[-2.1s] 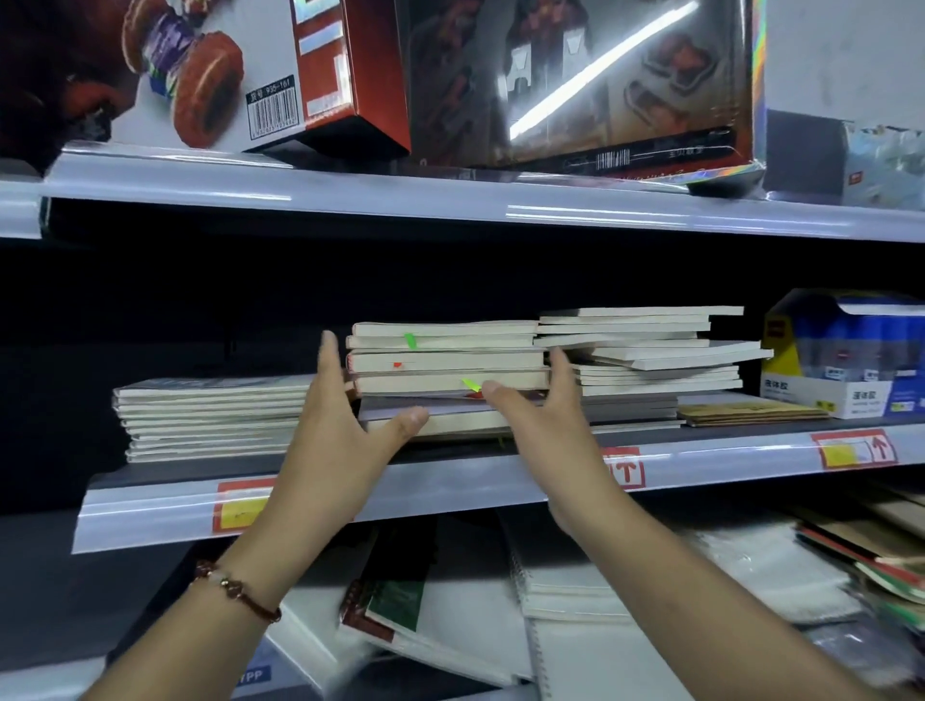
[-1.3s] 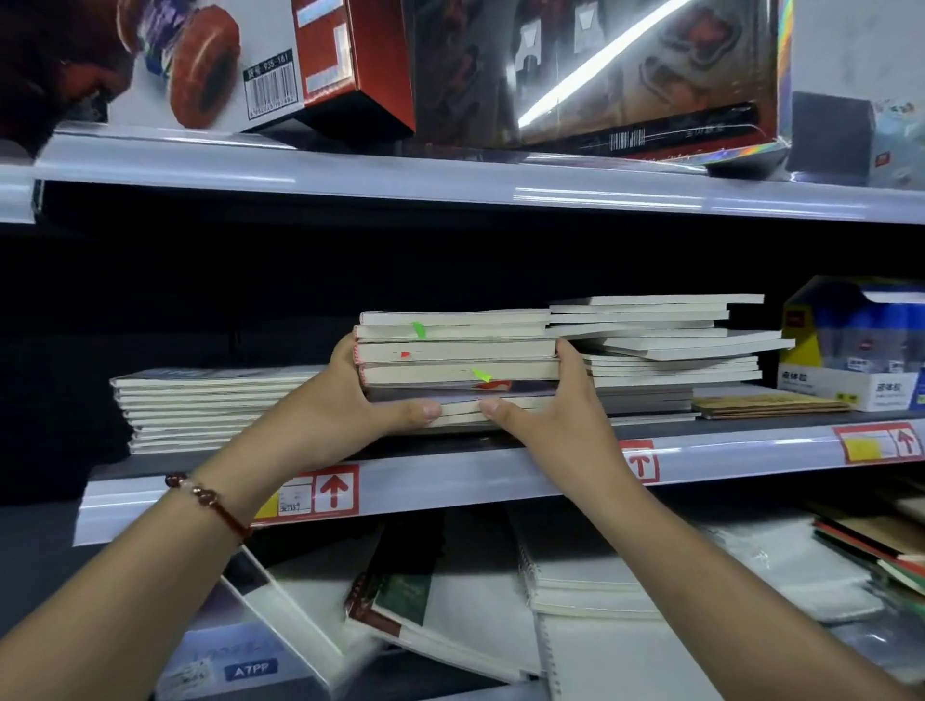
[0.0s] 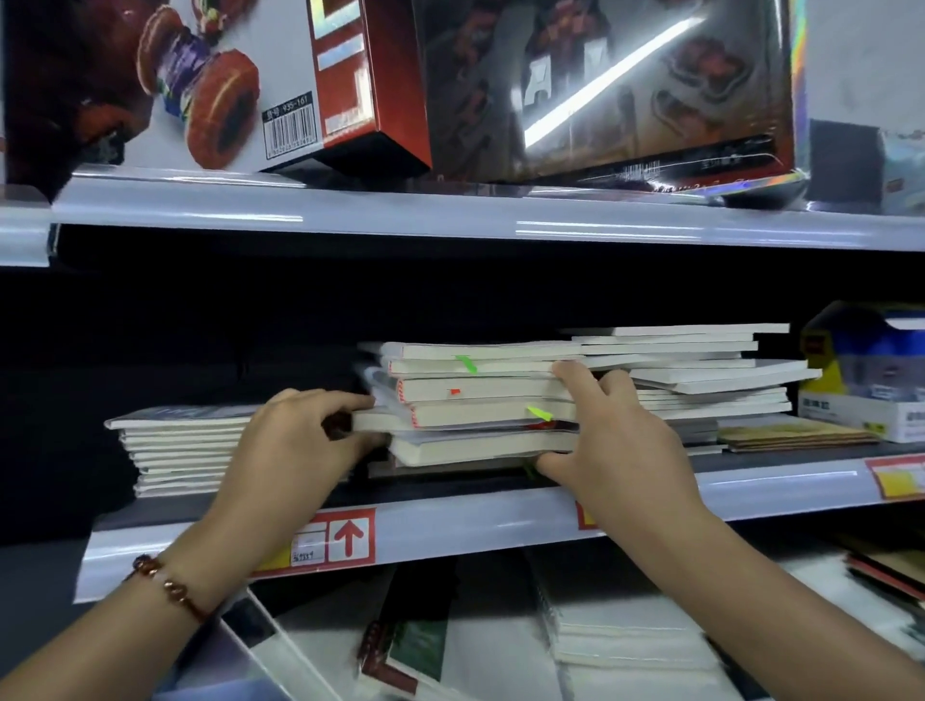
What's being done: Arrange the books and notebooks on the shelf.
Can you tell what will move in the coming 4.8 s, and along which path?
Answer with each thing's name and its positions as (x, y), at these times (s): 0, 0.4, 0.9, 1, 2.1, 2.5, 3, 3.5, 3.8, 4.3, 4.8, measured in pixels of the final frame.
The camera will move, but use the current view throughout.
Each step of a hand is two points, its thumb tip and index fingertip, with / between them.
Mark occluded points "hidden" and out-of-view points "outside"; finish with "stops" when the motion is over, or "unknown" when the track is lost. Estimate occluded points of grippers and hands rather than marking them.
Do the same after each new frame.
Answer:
stack of thick notebooks with ribbon bookmarks: (483, 403) (487, 404) (480, 398) (480, 398) (466, 397) (467, 406) (468, 405) (466, 404) (470, 408) (467, 404) (457, 410)
left hand: (383, 428)/(373, 391) (457, 461)/(385, 377) (428, 440)/(400, 402) (430, 439)/(390, 393) (434, 431)/(390, 367) (436, 429)/(370, 346) (437, 425)/(377, 341) (461, 414)/(451, 339) (465, 421)/(447, 341) (446, 427)/(414, 338) (580, 392)/(570, 300)
right hand: (543, 451)/(558, 369) (516, 461)/(601, 346) (512, 443)/(567, 374) (514, 441)/(569, 371) (512, 431)/(540, 381) (512, 436)/(535, 383) (543, 438)/(531, 407) (478, 429)/(479, 349) (484, 409)/(494, 335) (507, 427)/(514, 393) (695, 392)/(678, 350)

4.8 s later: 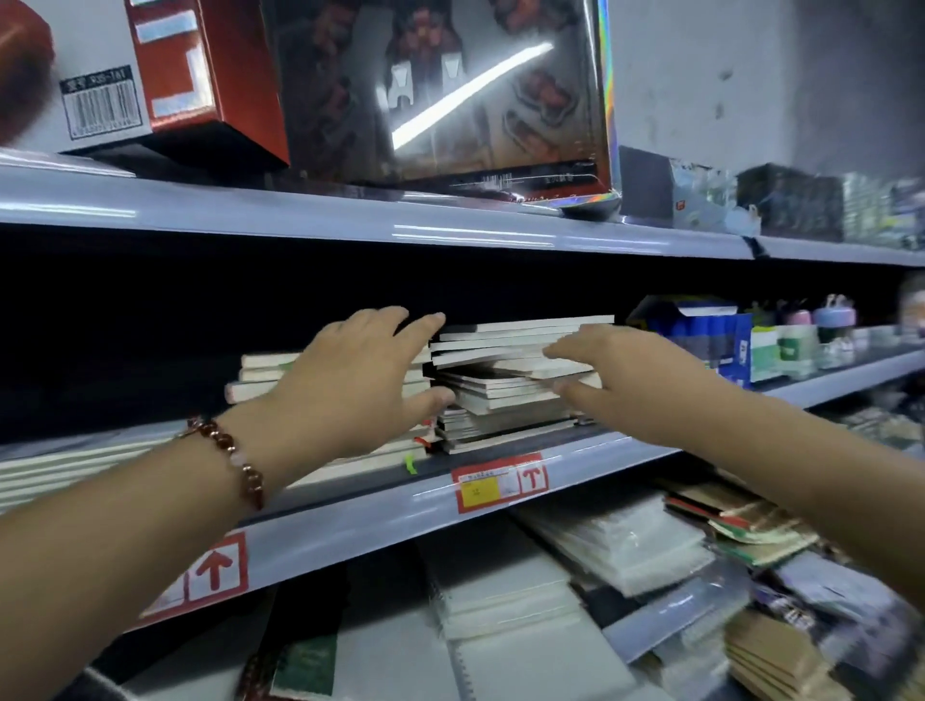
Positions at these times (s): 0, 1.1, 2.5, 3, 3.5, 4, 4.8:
tall stack of thin white notebooks: (517, 376) (553, 366) (568, 370) (568, 369) (564, 369) (552, 371) (536, 372)
left hand: (456, 384)/(443, 298) (464, 360)/(460, 354) (522, 382)/(443, 349) (541, 379)/(453, 359) (534, 391)/(486, 359) (516, 402)/(459, 353) (501, 396)/(449, 360)
right hand: (551, 375)/(537, 340) (610, 331)/(603, 316) (604, 359)/(585, 341) (595, 357)/(597, 335) (590, 365)/(594, 336) (595, 381)/(586, 337) (577, 378)/(562, 343)

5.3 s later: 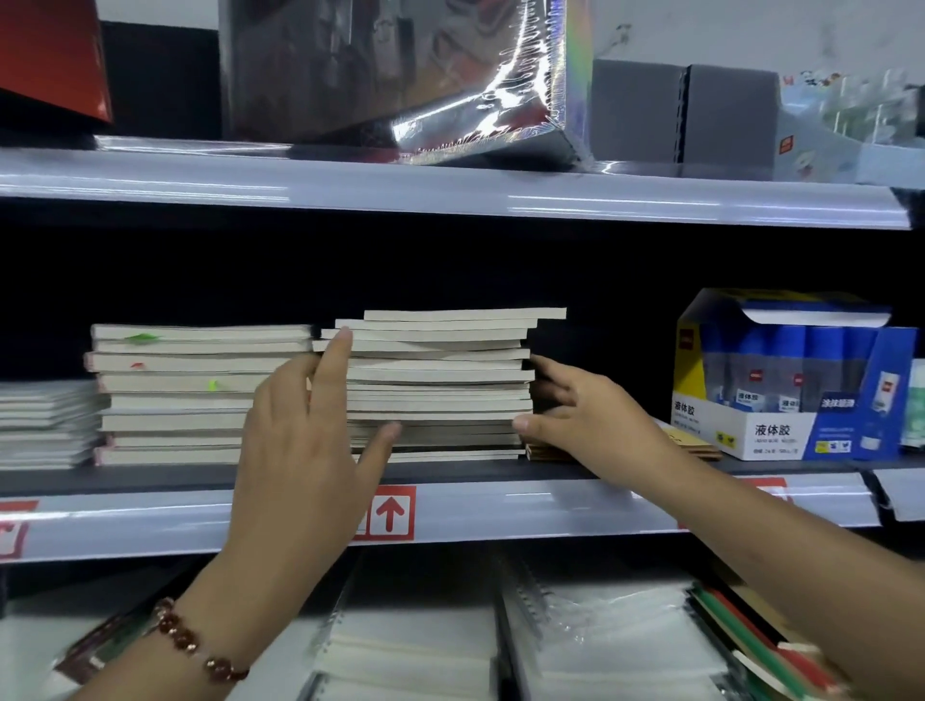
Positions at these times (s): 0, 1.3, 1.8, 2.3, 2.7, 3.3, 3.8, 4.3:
left hand: (394, 423)/(336, 334) (441, 381)/(436, 309) (424, 335)/(353, 314) (416, 328)/(391, 289) (379, 356)/(357, 326) (376, 326)/(331, 324) (374, 311)/(317, 312) (394, 329)/(317, 303)
right hand: (504, 424)/(512, 350) (522, 329)/(549, 310) (498, 299)/(517, 295) (524, 305)/(530, 316) (514, 301)/(524, 312) (515, 305)/(509, 314) (530, 298)/(491, 335) (517, 304)/(494, 337)

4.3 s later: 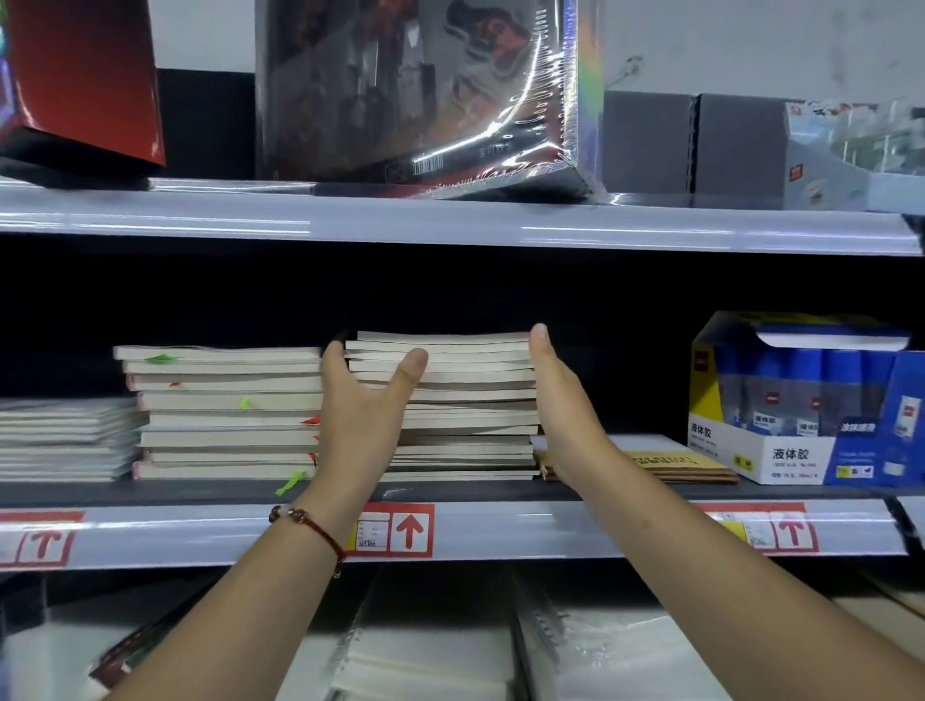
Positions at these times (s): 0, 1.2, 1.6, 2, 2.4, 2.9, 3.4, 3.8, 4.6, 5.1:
left hand: (415, 352)/(342, 326) (385, 340)/(351, 333) (482, 385)/(466, 323) (479, 386)/(458, 323) (477, 387)/(458, 318) (429, 354)/(388, 321) (456, 396)/(418, 312) (459, 417)/(442, 324) (451, 424)/(478, 369) outside/(433, 649)
right hand: (532, 327)/(510, 359) (559, 322)/(513, 355) (559, 326)/(503, 356) (546, 321)/(498, 354) (519, 325)/(526, 324) (524, 328)/(510, 360) (479, 386)/(549, 306) (493, 421)/(515, 332) (510, 334)/(499, 365) (494, 654)/(468, 615)

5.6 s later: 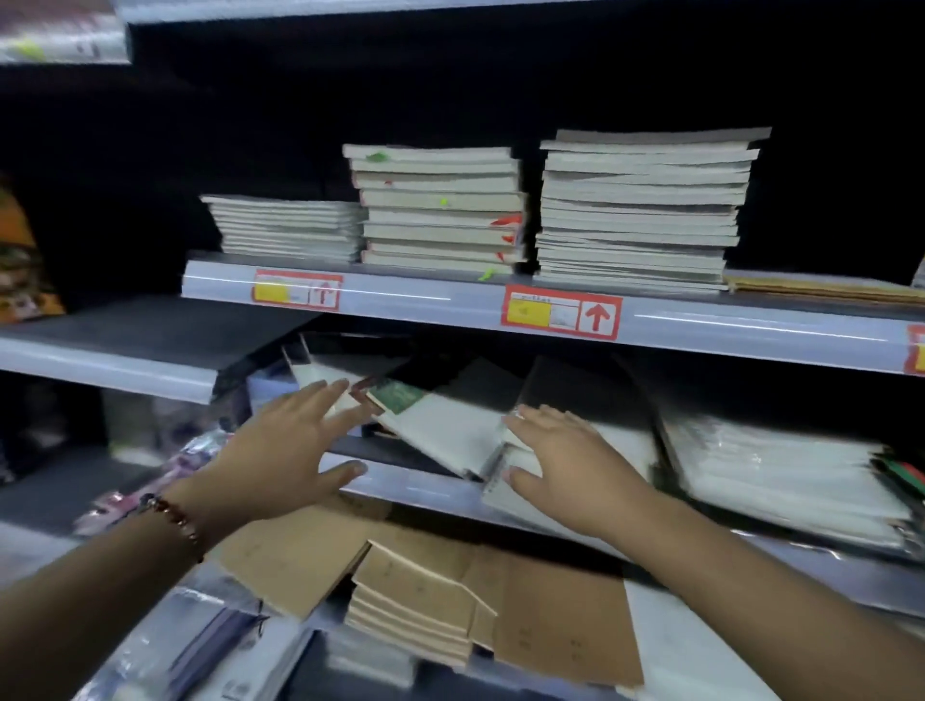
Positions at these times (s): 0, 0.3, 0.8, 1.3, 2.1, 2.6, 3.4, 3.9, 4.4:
bunch of white notebooks with green and red stripes: (434, 412) (434, 412) (402, 395) (392, 408) (398, 416) (399, 428) (422, 408) (413, 406) (424, 398)
left hand: (362, 464)/(363, 410) (310, 429)/(326, 373) (298, 424)/(331, 391) (358, 441)/(369, 414) (332, 385)/(334, 395) (338, 443)/(347, 403) (366, 435)/(376, 399) (377, 469)/(351, 403) (383, 446)/(357, 388)
right hand: (500, 462)/(496, 405) (397, 446)/(412, 394) (438, 448)/(444, 402) (429, 409)/(428, 378) (464, 420)/(505, 424) (433, 451)/(444, 440) (421, 470)/(456, 418) (446, 474)/(445, 412) (455, 444)/(486, 406)

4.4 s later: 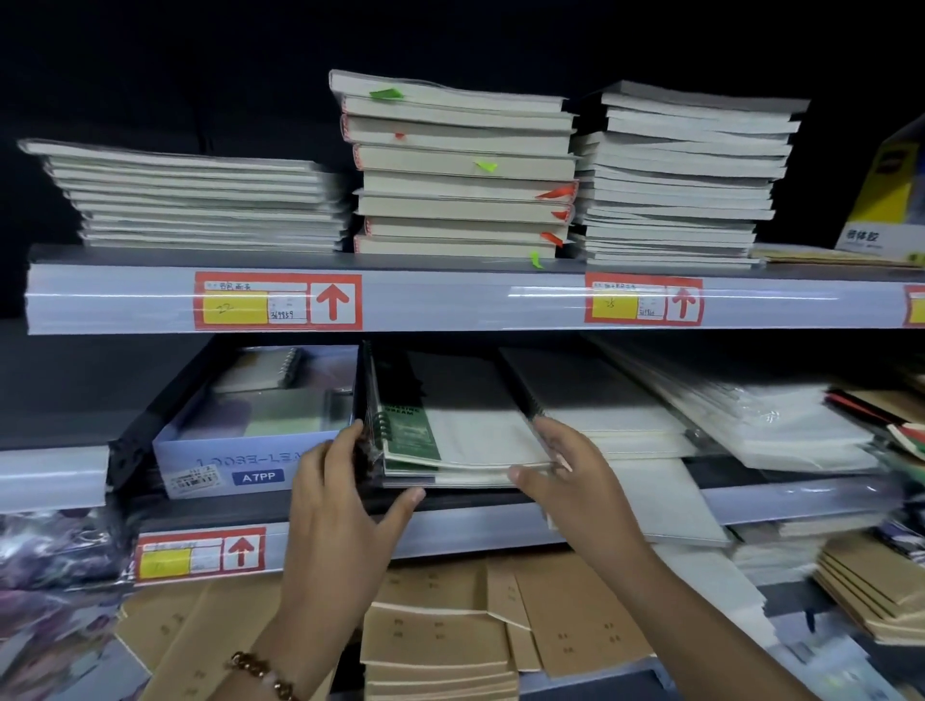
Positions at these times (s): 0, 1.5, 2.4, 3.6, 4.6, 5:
left hand: (417, 491)/(361, 424) (411, 436)/(372, 414) (405, 453)/(366, 400) (431, 447)/(370, 410) (416, 468)/(400, 398) (398, 470)/(402, 410)
right hand: (509, 467)/(528, 414) (520, 423)/(512, 409) (515, 455)/(494, 423) (505, 362)/(508, 383) (456, 429)/(466, 398) (506, 454)/(463, 397)

